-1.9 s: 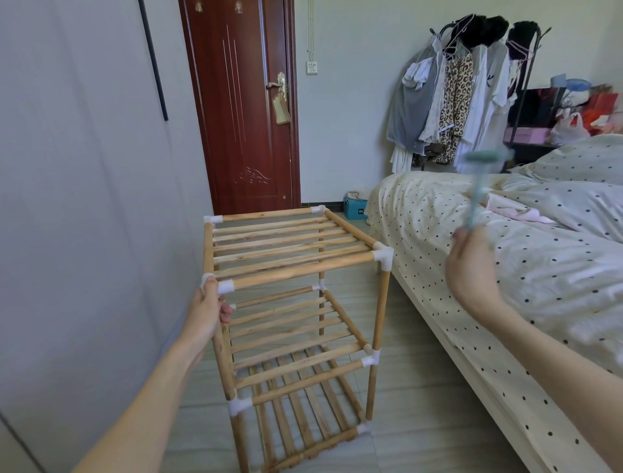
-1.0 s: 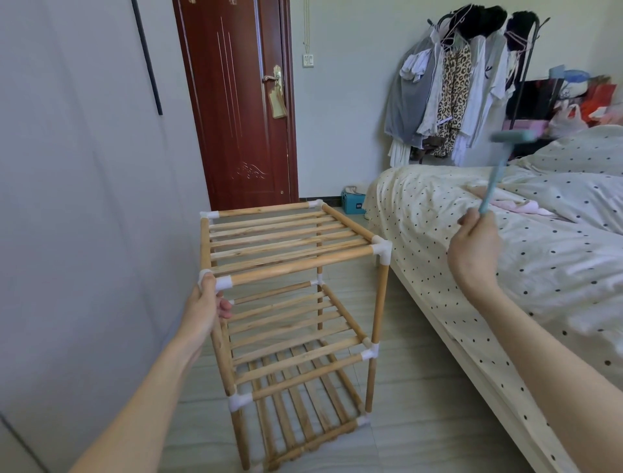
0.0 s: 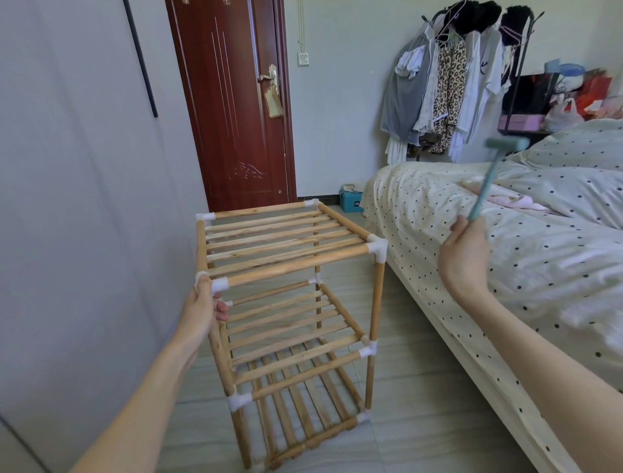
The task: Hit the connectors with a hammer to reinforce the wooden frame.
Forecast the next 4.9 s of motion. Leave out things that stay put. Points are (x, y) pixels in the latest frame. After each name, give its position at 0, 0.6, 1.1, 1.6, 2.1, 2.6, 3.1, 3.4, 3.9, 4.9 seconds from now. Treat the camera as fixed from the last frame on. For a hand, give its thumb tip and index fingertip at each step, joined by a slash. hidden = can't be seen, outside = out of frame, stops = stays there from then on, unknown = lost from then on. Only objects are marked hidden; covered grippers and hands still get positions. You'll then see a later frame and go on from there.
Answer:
three-tier wooden slatted rack: (290, 316) (291, 316) (291, 318) (286, 327) (296, 323) (302, 328) stops
small teal hammer: (492, 173) (451, 163) (391, 243) (301, 237) (365, 219) (424, 243) (536, 172) (546, 177) (428, 223) (429, 228)
left hand: (205, 272)/(222, 281) (204, 272)/(222, 281) (204, 273)/(223, 285) (252, 303)/(268, 316) (274, 286)/(274, 271) (292, 276)/(285, 262) stops
right hand: (452, 228)/(445, 238) (439, 206)/(430, 224) (401, 266)/(404, 282) (318, 265)/(318, 251) (377, 246)/(368, 251) (448, 254)/(447, 260) (498, 231)/(483, 243) (492, 231)/(478, 249) (445, 245)/(444, 267) (460, 249)/(451, 271)

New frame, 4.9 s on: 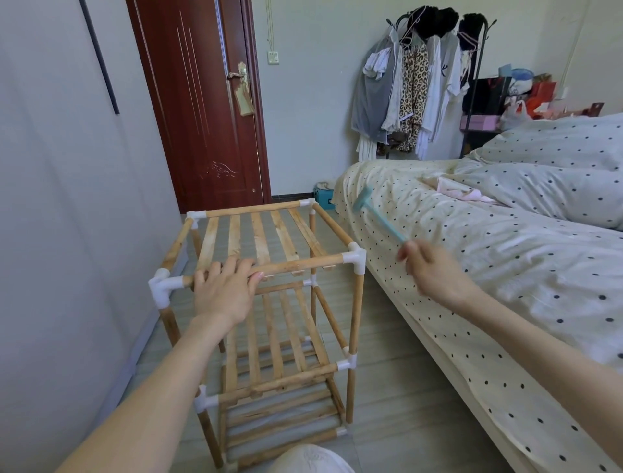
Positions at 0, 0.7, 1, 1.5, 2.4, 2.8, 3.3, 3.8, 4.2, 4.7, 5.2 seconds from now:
three-tier wooden slatted rack: (269, 320) (269, 322) (269, 322) (271, 319) (278, 309) (283, 312) (282, 316) stops
small teal hammer: (381, 217) (424, 185) (426, 191) (295, 225) (311, 226) (385, 200) (380, 233) (359, 266) (396, 208) (363, 265) (386, 224)
left hand: (257, 268)/(254, 259) (258, 269)/(253, 263) (259, 269)/(252, 268) (220, 269)/(212, 269) (257, 275)/(262, 263) (311, 267)/(312, 240) (294, 274)/(301, 238) (296, 279)/(303, 241) (295, 280)/(302, 242) (292, 280)/(301, 244) (290, 281)/(300, 244)
right hand: (407, 236)/(400, 256) (417, 237)/(413, 254) (412, 239)/(411, 264) (318, 254)/(315, 265) (326, 247)/(323, 267) (395, 227)/(384, 237) (401, 248)/(415, 277) (390, 268)/(408, 298) (420, 233)/(431, 275) (392, 273)/(408, 304) (401, 246)/(408, 285)

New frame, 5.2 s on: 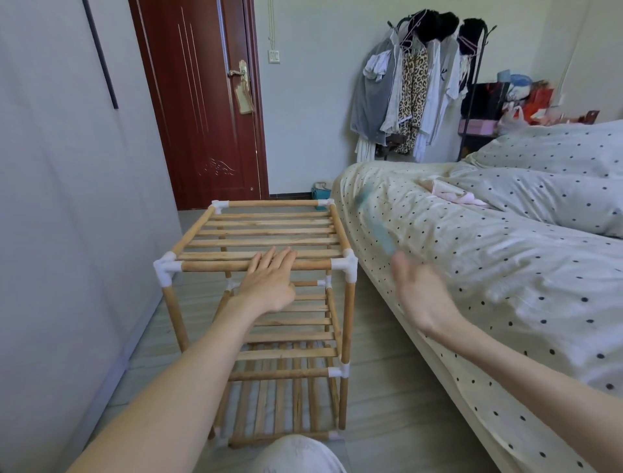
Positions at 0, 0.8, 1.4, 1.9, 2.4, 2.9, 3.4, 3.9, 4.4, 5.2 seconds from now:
three-tier wooden slatted rack: (274, 316) (268, 311) (273, 306) (278, 305) (276, 307) (275, 307) (275, 309) (278, 303) (266, 296) (272, 297)
small teal hammer: (378, 224) (282, 235) (332, 211) (317, 216) (327, 182) (289, 238) (290, 281) (331, 254) (365, 332) (378, 358)
left hand: (283, 279)/(294, 242) (172, 285)/(175, 241) (225, 296)/(240, 253) (215, 291)/(233, 244) (216, 291)/(235, 245) (216, 293)/(234, 247) (218, 295)/(238, 249) (256, 269)/(254, 257) (290, 266)/(290, 239) (301, 262)/(299, 234)
right hand: (391, 246)/(397, 284) (308, 258)/(303, 260) (343, 234)/(335, 262) (327, 252)/(331, 278) (349, 217)/(345, 256) (323, 240)/(332, 271) (317, 295)/(327, 325) (345, 281)/(322, 296) (380, 347)/(374, 359) (369, 384)/(362, 387)

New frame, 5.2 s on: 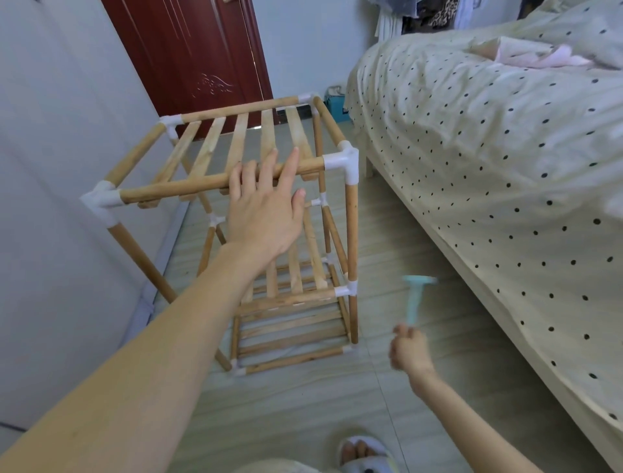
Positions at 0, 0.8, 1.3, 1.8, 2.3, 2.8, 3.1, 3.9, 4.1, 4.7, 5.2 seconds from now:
three-tier wooden slatted rack: (265, 239) (268, 236) (269, 235) (272, 239) (270, 240) (271, 237) (270, 235) (269, 235) (266, 233) (257, 236) (232, 239)
small teal hammer: (415, 297) (456, 306) (467, 315) (405, 294) (442, 284) (416, 279) (439, 293) (386, 281) (351, 278) (274, 279) (345, 281)
left hand: (299, 185)/(291, 143) (303, 184)/(293, 142) (304, 184)/(295, 142) (321, 173)/(324, 118) (302, 159)/(330, 124) (308, 155)/(332, 118) (318, 154)/(332, 122) (329, 153)/(331, 124) (317, 144)/(324, 122) (228, 179)/(240, 185) (232, 194)/(235, 172)
right hand: (403, 326)/(395, 331) (417, 321)/(409, 321) (422, 330)/(414, 324) (395, 314)/(381, 316) (401, 282)/(391, 283) (380, 291)/(374, 286) (389, 290)/(382, 288) (363, 293)/(353, 299) (339, 302)/(324, 311) (278, 300)/(283, 304) (350, 306)/(339, 314)

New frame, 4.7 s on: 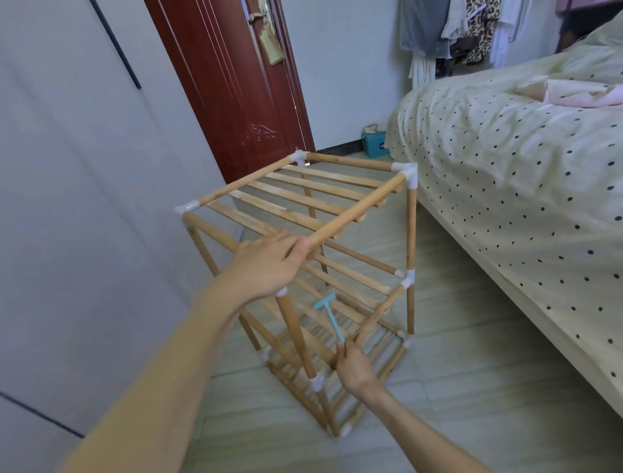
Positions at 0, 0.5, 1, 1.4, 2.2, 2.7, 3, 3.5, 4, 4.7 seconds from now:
three-tier wooden slatted rack: (321, 278) (305, 283) (305, 292) (308, 288) (307, 290) (306, 289) (307, 289) (316, 303) (311, 306) (303, 302)
small teal hammer: (332, 317) (404, 321) (431, 346) (458, 346) (432, 340) (418, 343) (431, 345) (450, 350) (504, 337) (411, 323)
left hand: (306, 232)/(311, 235) (306, 244)/(306, 223) (306, 247)/(314, 213) (315, 264)/(326, 209) (324, 267)/(328, 208) (322, 267)/(327, 209) (322, 268)/(327, 210) (354, 249)/(363, 185) (343, 232)/(355, 187) (352, 222)/(359, 192)
right hand: (338, 338)/(341, 342) (411, 347)/(400, 356) (448, 365)/(444, 381) (458, 370)/(453, 382) (447, 372)/(442, 375) (436, 373)/(429, 374) (449, 381)/(435, 379) (458, 369)/(444, 384) (452, 335)/(442, 330) (404, 349)/(392, 342)

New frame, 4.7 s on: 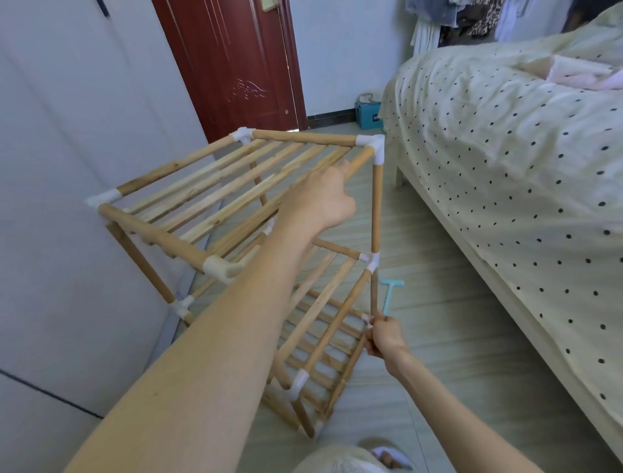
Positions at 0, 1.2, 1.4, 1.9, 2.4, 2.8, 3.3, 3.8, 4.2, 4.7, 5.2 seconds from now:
three-tier wooden slatted rack: (282, 268) (270, 296) (275, 289) (278, 290) (277, 290) (276, 292) (273, 292) (273, 294) (275, 294) (276, 292) (297, 272)
small teal hammer: (387, 295) (435, 303) (466, 306) (440, 342) (434, 343) (404, 376) (403, 330) (392, 341) (425, 320) (352, 338) (337, 296)
left hand: (339, 189)/(349, 157) (327, 242)/(327, 192) (324, 256)/(327, 199) (317, 263)/(327, 201) (318, 264)/(327, 202) (317, 263)/(326, 199) (317, 261)/(327, 200) (318, 264)/(327, 200) (317, 264)/(328, 201) (239, 260)/(247, 211) (202, 283)/(206, 240)
right hand: (379, 320)/(367, 313) (441, 337)/(427, 347) (481, 336)/(466, 344) (447, 378)/(440, 383) (436, 387)/(426, 393) (427, 406)/(446, 431) (418, 369)/(425, 384) (413, 369)/(422, 385) (412, 365)/(420, 375) (381, 360)/(380, 354) (358, 318)/(361, 312)

